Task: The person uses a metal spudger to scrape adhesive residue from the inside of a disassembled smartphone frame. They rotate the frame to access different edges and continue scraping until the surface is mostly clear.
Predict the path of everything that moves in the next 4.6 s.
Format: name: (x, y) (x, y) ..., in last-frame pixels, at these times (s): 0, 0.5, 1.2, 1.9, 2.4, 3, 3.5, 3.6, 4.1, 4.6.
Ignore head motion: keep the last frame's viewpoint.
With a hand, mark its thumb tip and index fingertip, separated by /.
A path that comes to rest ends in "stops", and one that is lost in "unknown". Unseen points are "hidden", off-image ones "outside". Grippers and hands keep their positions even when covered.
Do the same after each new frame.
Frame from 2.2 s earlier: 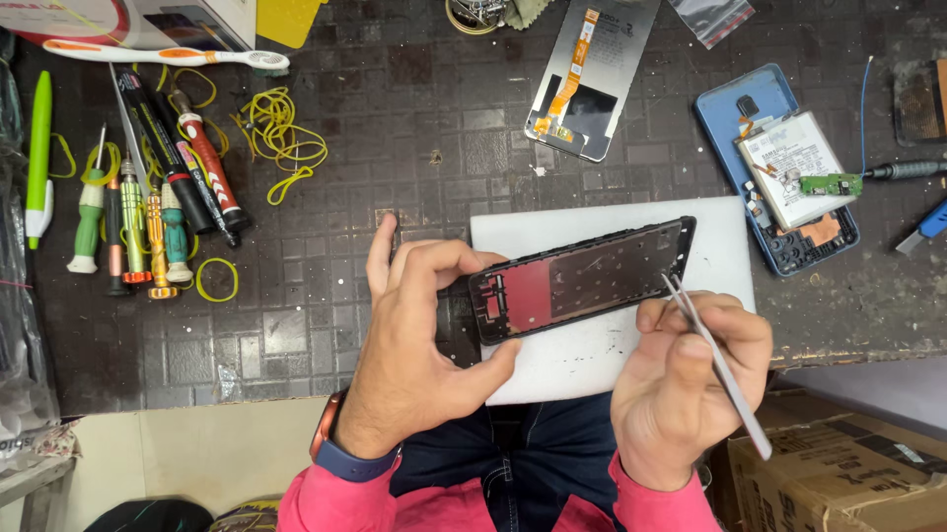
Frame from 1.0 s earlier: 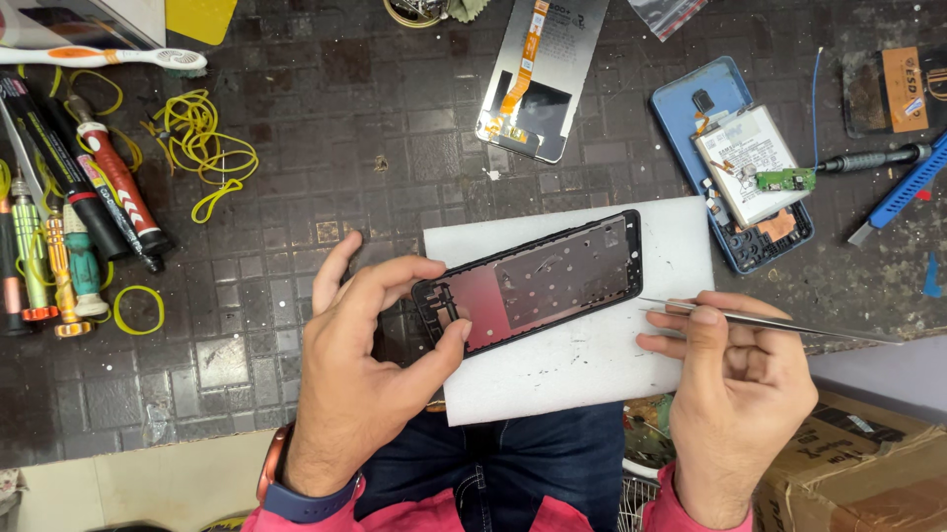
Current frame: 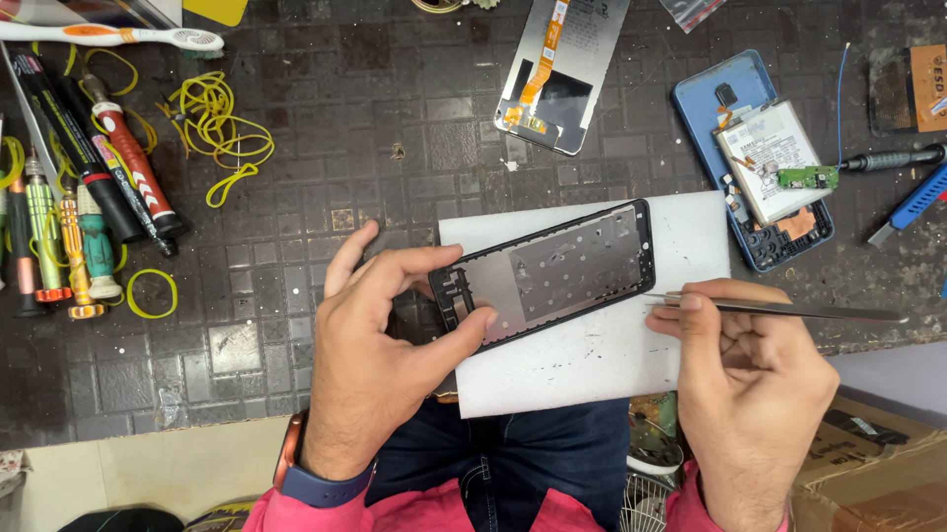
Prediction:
metal tweezers: (777, 307) (768, 316) (715, 305) (651, 322) (720, 310) (690, 322) (636, 334) (625, 338) (757, 319) (693, 351)
right hand: (695, 297)/(697, 292) (687, 294)/(692, 290) (633, 311)/(634, 302) (573, 335)/(576, 324) (632, 311)/(632, 306) (605, 324)/(604, 316) (557, 343)/(557, 328) (547, 350)/(548, 335) (676, 308)/(678, 302) (601, 329)/(608, 321)

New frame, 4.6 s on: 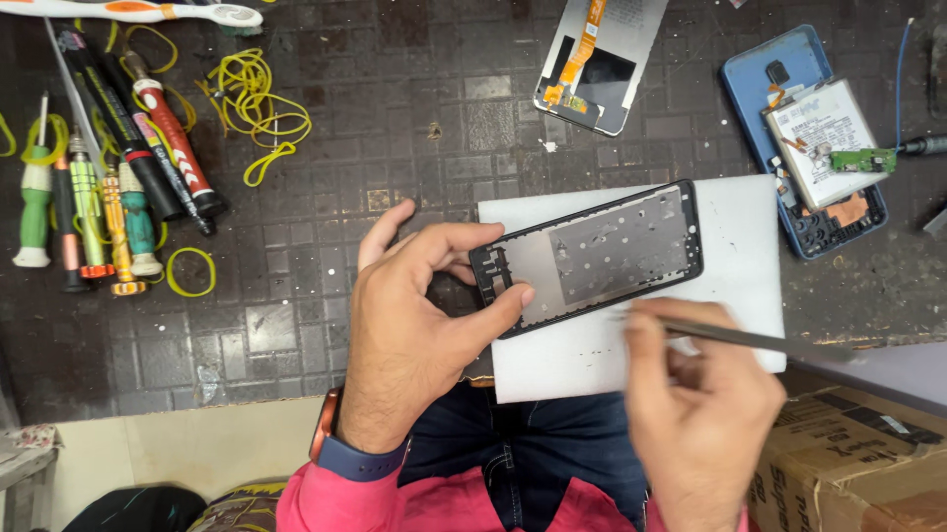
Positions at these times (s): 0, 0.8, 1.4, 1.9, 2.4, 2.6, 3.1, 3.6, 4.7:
black smartphone frame: (587, 259) (589, 259) (590, 258) (594, 257) (596, 257) (591, 257) (628, 288) (581, 276) (553, 275)
metal tweezers: (740, 337) (837, 316) (841, 319) (844, 321) (840, 318) (840, 313) (844, 303) (882, 304) (739, 410)
left hand: (523, 295)/(495, 242) (527, 295)/(506, 238) (528, 294)/(507, 230) (529, 296)/(505, 231) (531, 297)/(507, 230) (526, 303)/(504, 218) (615, 313)/(604, 258) (594, 270)/(551, 261) (567, 265)/(553, 243)
right hand: (642, 313)/(649, 304) (740, 261)/(743, 257) (734, 280)/(741, 276) (738, 287)/(747, 281) (738, 284)/(747, 285) (734, 284)/(748, 277) (730, 280)/(745, 273) (799, 274)/(778, 260) (663, 367)/(669, 360)

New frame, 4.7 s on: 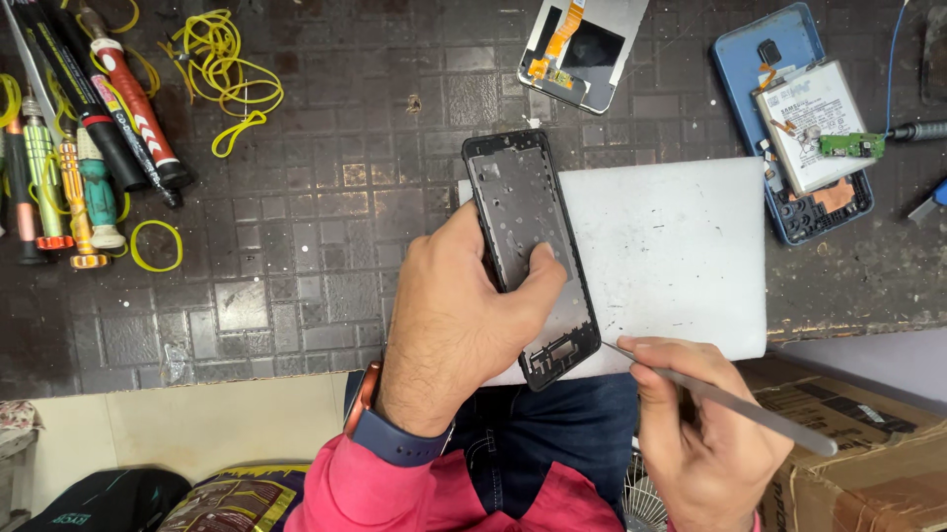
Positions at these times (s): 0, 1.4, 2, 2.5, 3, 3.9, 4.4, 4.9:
metal tweezers: (718, 396) (725, 381) (717, 378) (710, 352) (709, 319) (708, 244) (704, 229) (703, 255)
left hand: (544, 247)/(531, 224) (554, 250)/(504, 224) (558, 244)/(515, 210) (552, 248)/(518, 210) (551, 248)/(517, 210) (546, 250)/(509, 213) (550, 251)/(510, 214) (542, 254)/(506, 221)
right hand: (642, 352)/(648, 345) (642, 340)/(643, 328) (638, 334)/(644, 326) (632, 311)/(634, 301) (629, 285)/(624, 271) (618, 248)/(624, 233) (618, 236)/(621, 224) (609, 264)/(615, 248)

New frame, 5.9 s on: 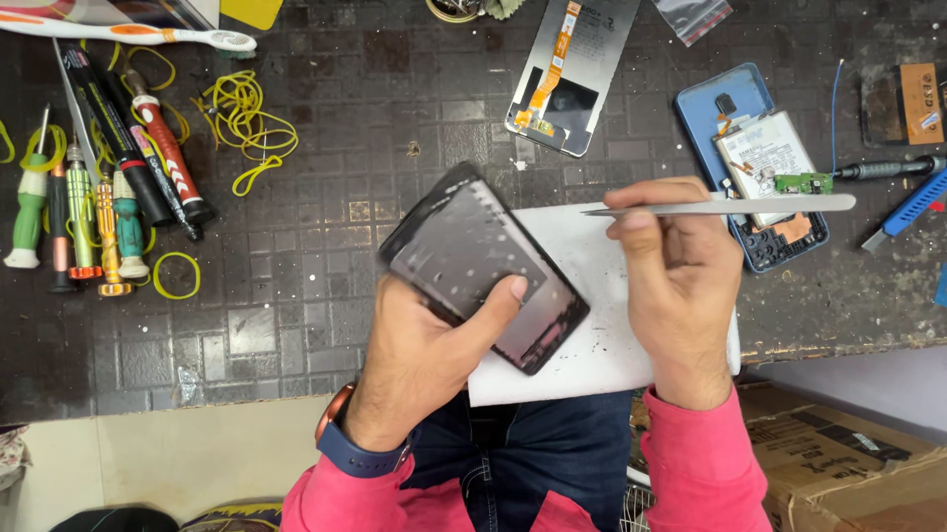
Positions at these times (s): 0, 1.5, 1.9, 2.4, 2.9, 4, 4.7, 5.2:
metal tweezers: (718, 207) (682, 338) (685, 363) (689, 366) (684, 391) (656, 393) (642, 307) (603, 305)
right hand: (630, 210)/(619, 200) (606, 338)/(613, 324) (603, 340)/(605, 335) (610, 333)/(619, 329) (598, 338)/(615, 337) (598, 320)/(615, 329) (599, 310)/(622, 291) (590, 302)/(600, 295)

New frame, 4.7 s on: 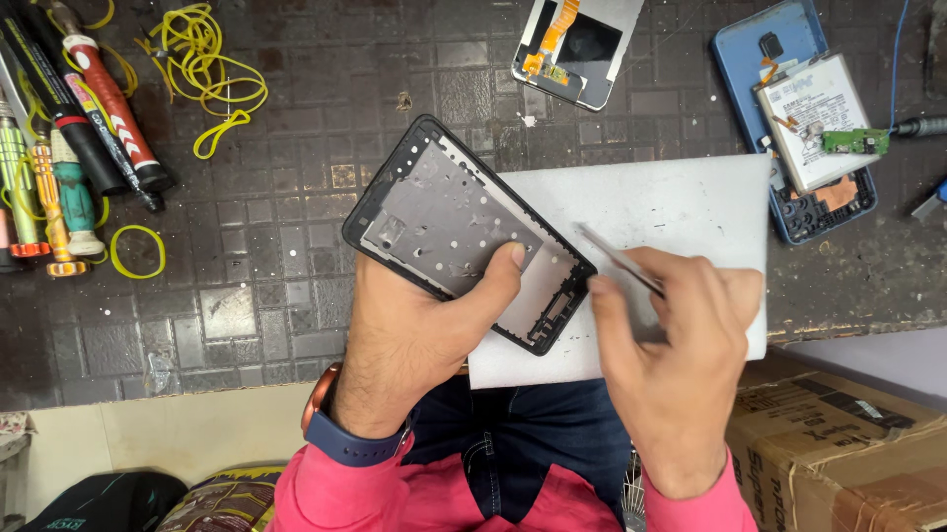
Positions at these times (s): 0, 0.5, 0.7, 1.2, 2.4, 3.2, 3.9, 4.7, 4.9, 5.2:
black smartphone frame: (472, 239) (466, 247) (468, 244) (468, 243) (464, 248) (463, 249) (458, 242) (592, 242) (574, 254) (562, 249)
metal tweezers: (651, 284) (606, 281) (602, 269) (666, 268) (617, 338) (666, 290) (525, 388) (723, 345) (755, 282) (725, 258)
left hand: (511, 256)/(501, 232) (511, 256)/(497, 233) (511, 257)/(497, 229) (509, 256)/(495, 233) (498, 255)/(491, 241) (499, 256)/(492, 241) (488, 245)/(482, 244) (534, 321)/(501, 220) (524, 266)/(468, 288) (520, 266)/(471, 284)
right hand: (602, 286)/(629, 265) (591, 278)/(603, 270) (596, 278)/(606, 267) (644, 270)/(642, 268) (611, 332)/(597, 303) (635, 290)/(632, 294) (511, 380)/(521, 358) (711, 356)/(672, 345) (710, 325)/(684, 316) (695, 308)/(670, 299)

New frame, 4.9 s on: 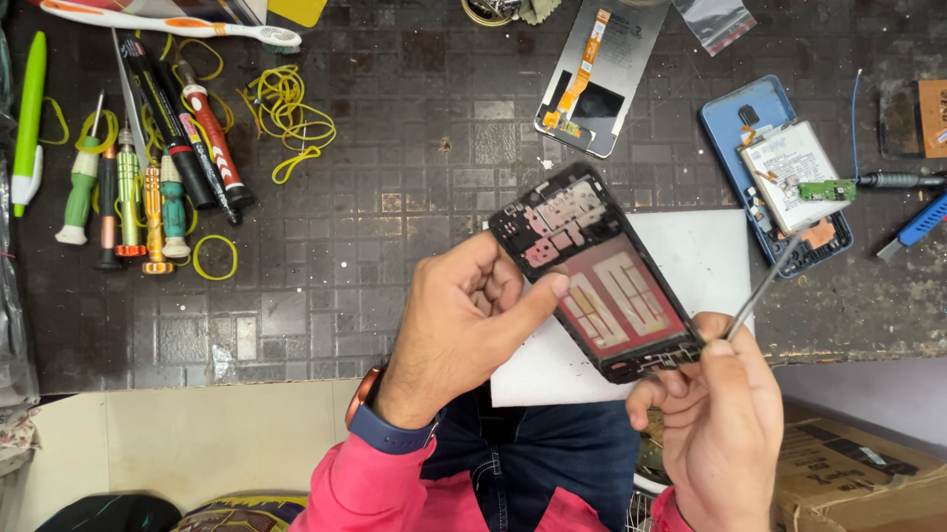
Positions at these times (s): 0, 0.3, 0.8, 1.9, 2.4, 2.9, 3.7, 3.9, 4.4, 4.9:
black smartphone frame: (598, 275) (587, 272) (581, 274) (579, 277) (574, 283) (520, 249) (639, 400) (647, 392) (550, 299) (552, 331)
metal tweezers: (752, 303) (726, 284) (734, 290) (737, 293) (724, 294) (725, 290) (706, 295) (705, 287) (709, 303) (697, 312)
white foam pad: (618, 306) (618, 306) (618, 306) (618, 306) (618, 306) (618, 306) (620, 315) (626, 318) (626, 318) (633, 278)
left hand: (558, 281)/(509, 300) (554, 282)/(512, 297) (553, 273)/(537, 265) (553, 273)/(528, 274) (555, 276)/(532, 262) (465, 223)/(485, 195) (594, 346)/(632, 311) (591, 343)/(623, 307) (519, 288)/(573, 226) (510, 267)/(525, 223)
right hand: (715, 340)/(693, 333) (701, 327)/(680, 320) (705, 334)/(679, 322) (700, 331)/(670, 329) (688, 330)/(662, 339) (694, 329)/(660, 341) (674, 331)/(649, 351) (687, 330)/(651, 348) (718, 326)/(660, 344) (709, 305)/(659, 322)

